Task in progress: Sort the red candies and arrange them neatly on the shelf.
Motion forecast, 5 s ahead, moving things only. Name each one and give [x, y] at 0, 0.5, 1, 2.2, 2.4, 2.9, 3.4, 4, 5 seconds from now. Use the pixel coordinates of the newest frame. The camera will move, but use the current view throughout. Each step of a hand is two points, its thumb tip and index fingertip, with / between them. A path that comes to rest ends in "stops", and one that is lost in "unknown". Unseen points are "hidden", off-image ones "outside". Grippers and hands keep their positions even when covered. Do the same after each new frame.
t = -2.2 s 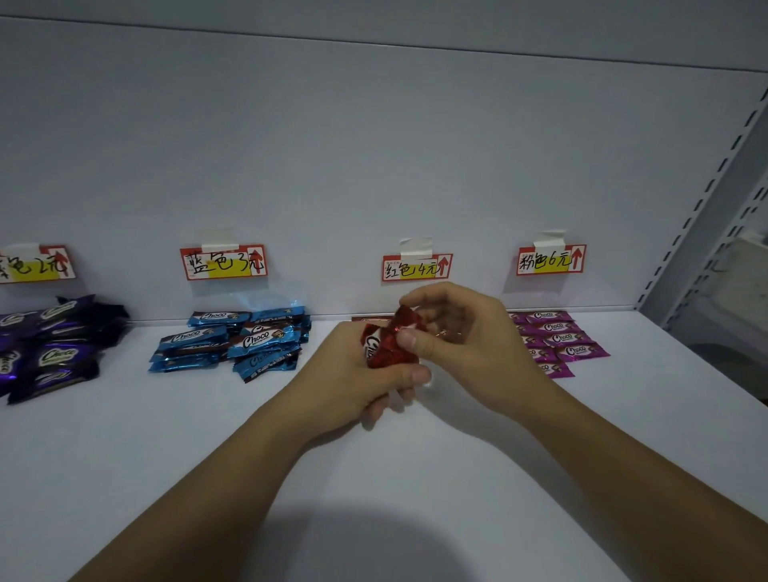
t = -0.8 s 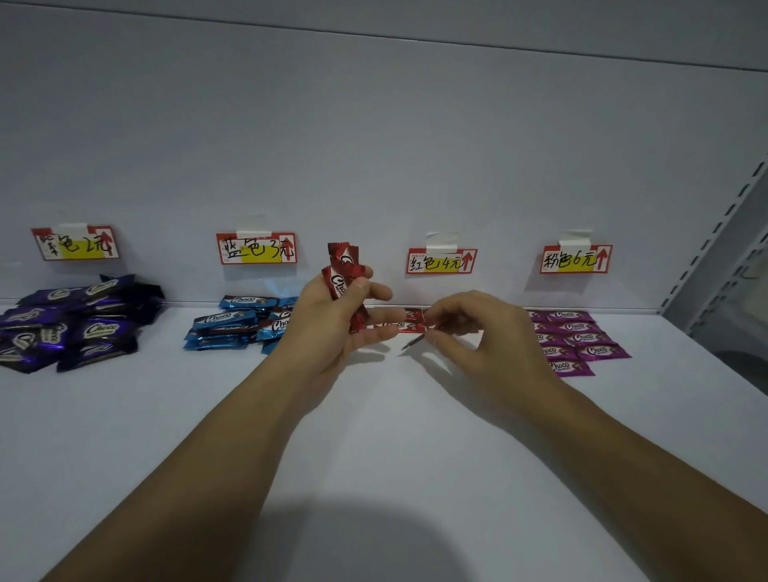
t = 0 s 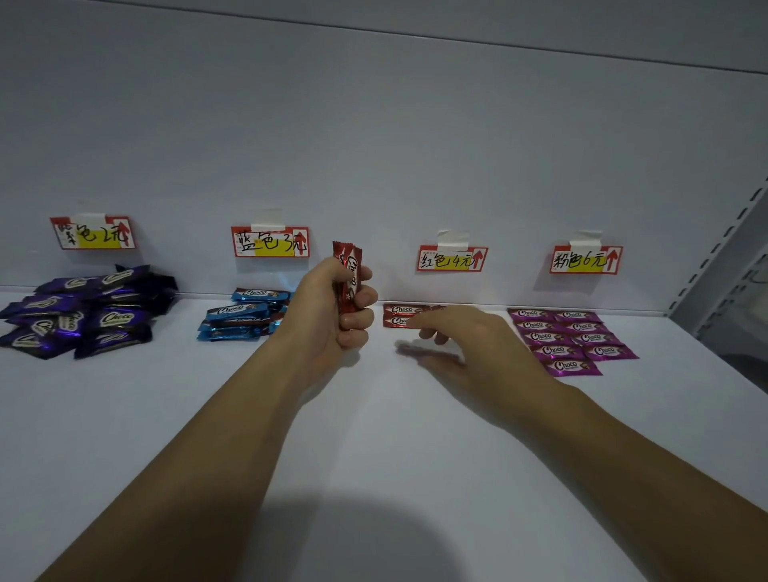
bunch of red Choco candies: [348, 271] [346, 272] [355, 273] [411, 322] [418, 335] [420, 341] [410, 302] [407, 313] [361, 278]
red Choco candy: [416, 349] [406, 341] [405, 335] [427, 335] stops
red Choco candy: hidden hidden hidden hidden hidden hidden hidden [432, 318] [444, 339]
left hand: [355, 280]/[367, 280] [352, 273]/[368, 270] [364, 272]/[374, 276] [419, 327]/[419, 325] [423, 340]/[426, 328] [426, 344]/[433, 328] [430, 303]/[432, 307] [444, 331]/[446, 311] [371, 304]/[385, 292]
right hand: [415, 348]/[410, 324] [431, 352]/[422, 343] [432, 351]/[422, 336] [478, 336]/[465, 333] [474, 343]/[459, 343] [464, 340]/[450, 341] [490, 292]/[484, 284] [457, 319]/[454, 300] [441, 337]/[426, 328]

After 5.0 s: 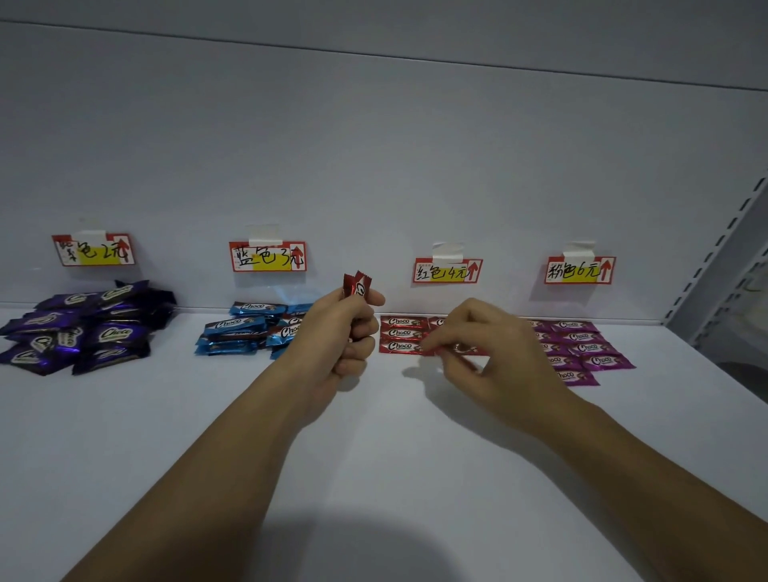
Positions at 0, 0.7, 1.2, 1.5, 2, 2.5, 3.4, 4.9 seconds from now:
bunch of red Choco candies: [356, 292] [354, 297] [356, 298] [362, 295] [385, 314] [397, 355] [396, 354] [356, 292]
red Choco candy: [439, 350] [397, 366] [397, 361] [397, 360] [416, 364] stops
red Choco candy: hidden hidden hidden hidden [448, 319] [470, 373] [458, 363] hidden
left hand: [367, 317]/[380, 305] [360, 307]/[381, 302] [361, 307]/[375, 304] [370, 301]/[377, 313] [414, 321]/[421, 342] [403, 359]/[415, 340] [411, 354]/[415, 331] [356, 299]/[382, 314]
right hand: [436, 349]/[421, 340] [413, 379]/[396, 358] [413, 380]/[394, 355] [413, 381]/[394, 356] [453, 325]/[456, 308] [467, 372]/[465, 359] [468, 357]/[460, 351] [427, 388]/[425, 375]

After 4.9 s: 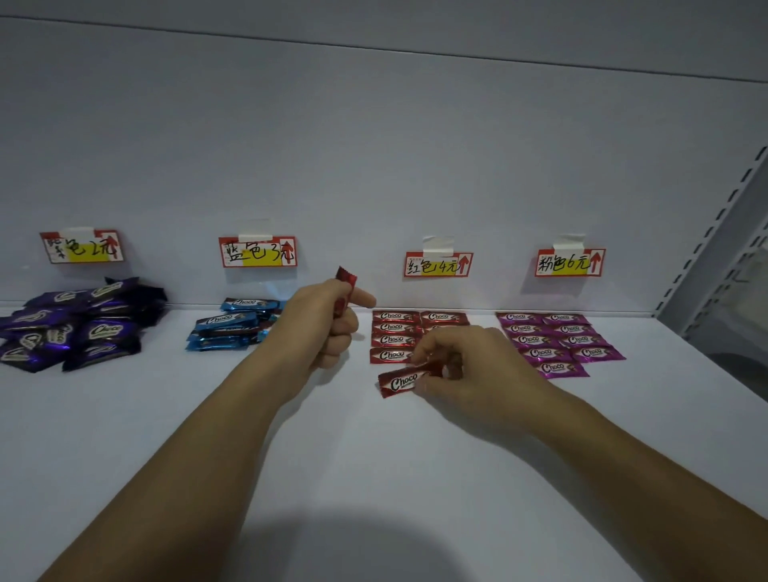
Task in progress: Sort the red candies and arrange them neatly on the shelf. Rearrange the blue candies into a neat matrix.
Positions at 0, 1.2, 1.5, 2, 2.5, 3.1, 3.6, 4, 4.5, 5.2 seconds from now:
red Choco candy: hidden [375, 299] [422, 323] [460, 381] [453, 374] stops
red Choco candy: hidden hidden hidden hidden hidden [412, 339] [416, 353] [405, 396] [398, 399] [396, 393]
left hand: [345, 293]/[371, 308] [379, 306]/[383, 310] [405, 330]/[398, 322] [403, 376]/[413, 361] [400, 372]/[411, 361] [393, 366]/[415, 261] [399, 350]/[405, 343] [347, 308]/[358, 304] [341, 322]/[350, 303] [339, 315]/[349, 296]
right hand: [416, 380]/[414, 367] [424, 323]/[422, 307] [446, 317]/[444, 308] [463, 370]/[462, 363] [461, 382]/[451, 370] [430, 340]/[425, 316] [428, 354]/[434, 331] [417, 406]/[416, 387] [415, 403]/[410, 396] [409, 400]/[409, 391]

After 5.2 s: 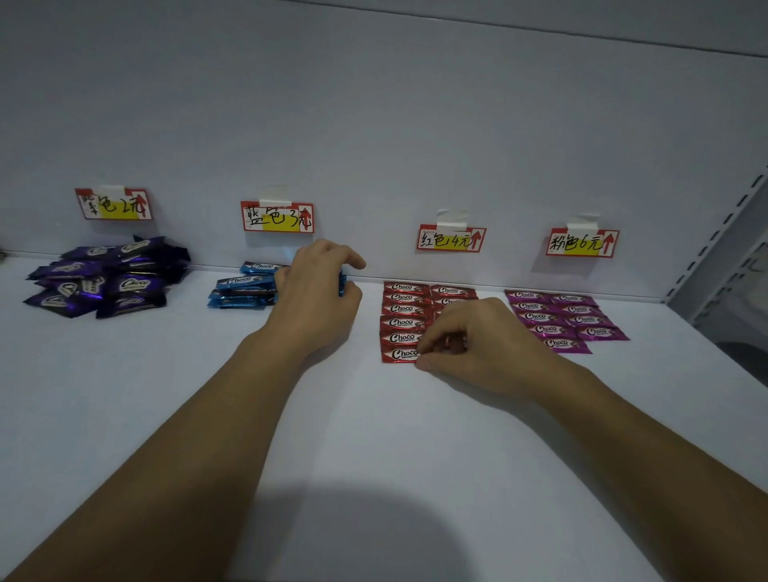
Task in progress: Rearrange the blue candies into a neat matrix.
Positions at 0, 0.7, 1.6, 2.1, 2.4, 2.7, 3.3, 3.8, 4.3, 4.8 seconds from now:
bunch of blue Choco candies: [250, 287] [295, 290] [247, 315] [205, 319] [201, 314] [177, 286] [167, 274] [199, 296] [178, 295] [167, 281]
blue Choco candy: hidden hidden hidden hidden hidden hidden hidden hidden [215, 277] [235, 271]
left hand: [353, 281]/[363, 263] [268, 304]/[287, 268] [243, 342]/[255, 308] [207, 343]/[230, 309] [201, 341]/[238, 294] [211, 282]/[207, 246] [127, 219]/[205, 242] [215, 278]/[254, 277] [203, 255]/[229, 274] [193, 246]/[214, 262]
right hand: [416, 363]/[416, 354] [310, 312]/[308, 259] [268, 340]/[282, 303] [262, 304]/[275, 266] [262, 287]/[276, 252] [249, 280]/[270, 244] [160, 274]/[184, 261] [190, 307]/[224, 250] [177, 273]/[164, 240] [221, 277]/[229, 226]

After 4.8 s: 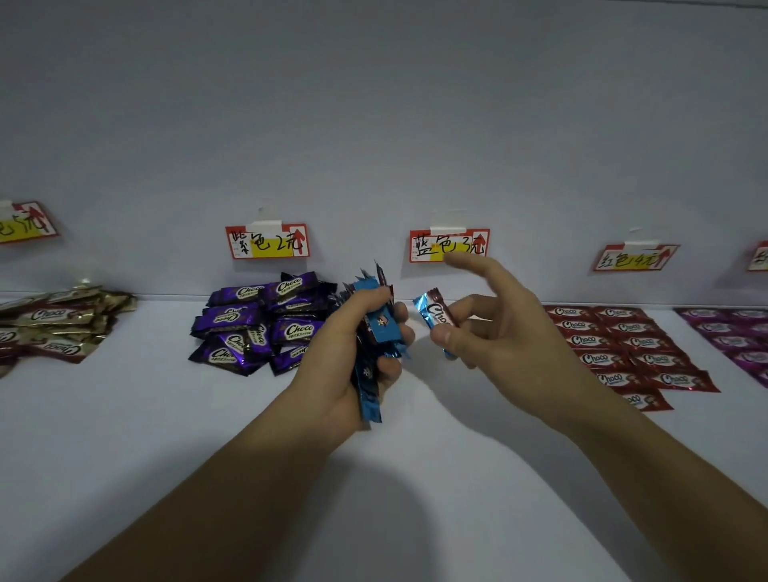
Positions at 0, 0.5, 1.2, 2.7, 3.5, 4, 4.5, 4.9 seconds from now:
bunch of blue Choco candies: [373, 336] [319, 297] [333, 304] [350, 330] [354, 329] [370, 335] [365, 342] [369, 344]
blue Choco candy: [437, 318] [417, 322] [387, 311] [370, 314] stops
blue Choco candy: hidden hidden hidden hidden hidden [405, 295] [483, 269] [486, 305]
left hand: [395, 294]/[408, 307] [331, 252]/[345, 255] [353, 270]/[369, 275] [379, 297]/[386, 304] [379, 286]/[383, 292] [406, 299]/[401, 303] [404, 299]/[408, 318] [407, 300]/[409, 319]
right hand: [433, 328]/[436, 268] [440, 332]/[424, 314] [401, 324]/[390, 309] [446, 305]/[438, 303] [436, 313]/[424, 290] [407, 325]/[409, 293] [493, 272]/[477, 254] [513, 301]/[495, 297]

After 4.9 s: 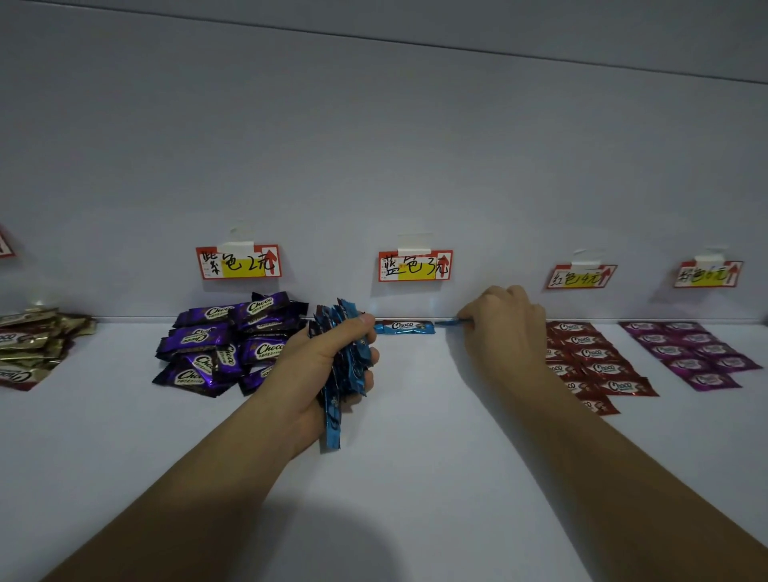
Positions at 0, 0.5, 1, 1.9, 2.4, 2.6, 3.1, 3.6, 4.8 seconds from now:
bunch of blue Choco candies: [341, 360] [341, 359] [333, 350] [287, 317] [282, 322] [288, 322] [285, 321] [283, 321] [292, 327]
blue Choco candy: hidden hidden hidden [363, 335] [405, 380] [363, 340] [342, 369] [364, 362] [346, 342]
left hand: [377, 316]/[380, 335] [376, 315]/[379, 334] [356, 301]/[364, 312] [301, 277]/[305, 279] [309, 279]/[311, 286] [317, 280]/[318, 287] [310, 276]/[312, 282] [308, 275]/[313, 283] [312, 282]/[320, 291]
right hand: [477, 318]/[461, 314] [462, 338]/[453, 332] [337, 369]/[354, 329] [383, 338]/[376, 334] [417, 358]/[384, 355] [385, 349]/[368, 333] [341, 368]/[343, 365] [380, 363]/[358, 358] [353, 373]/[337, 325]

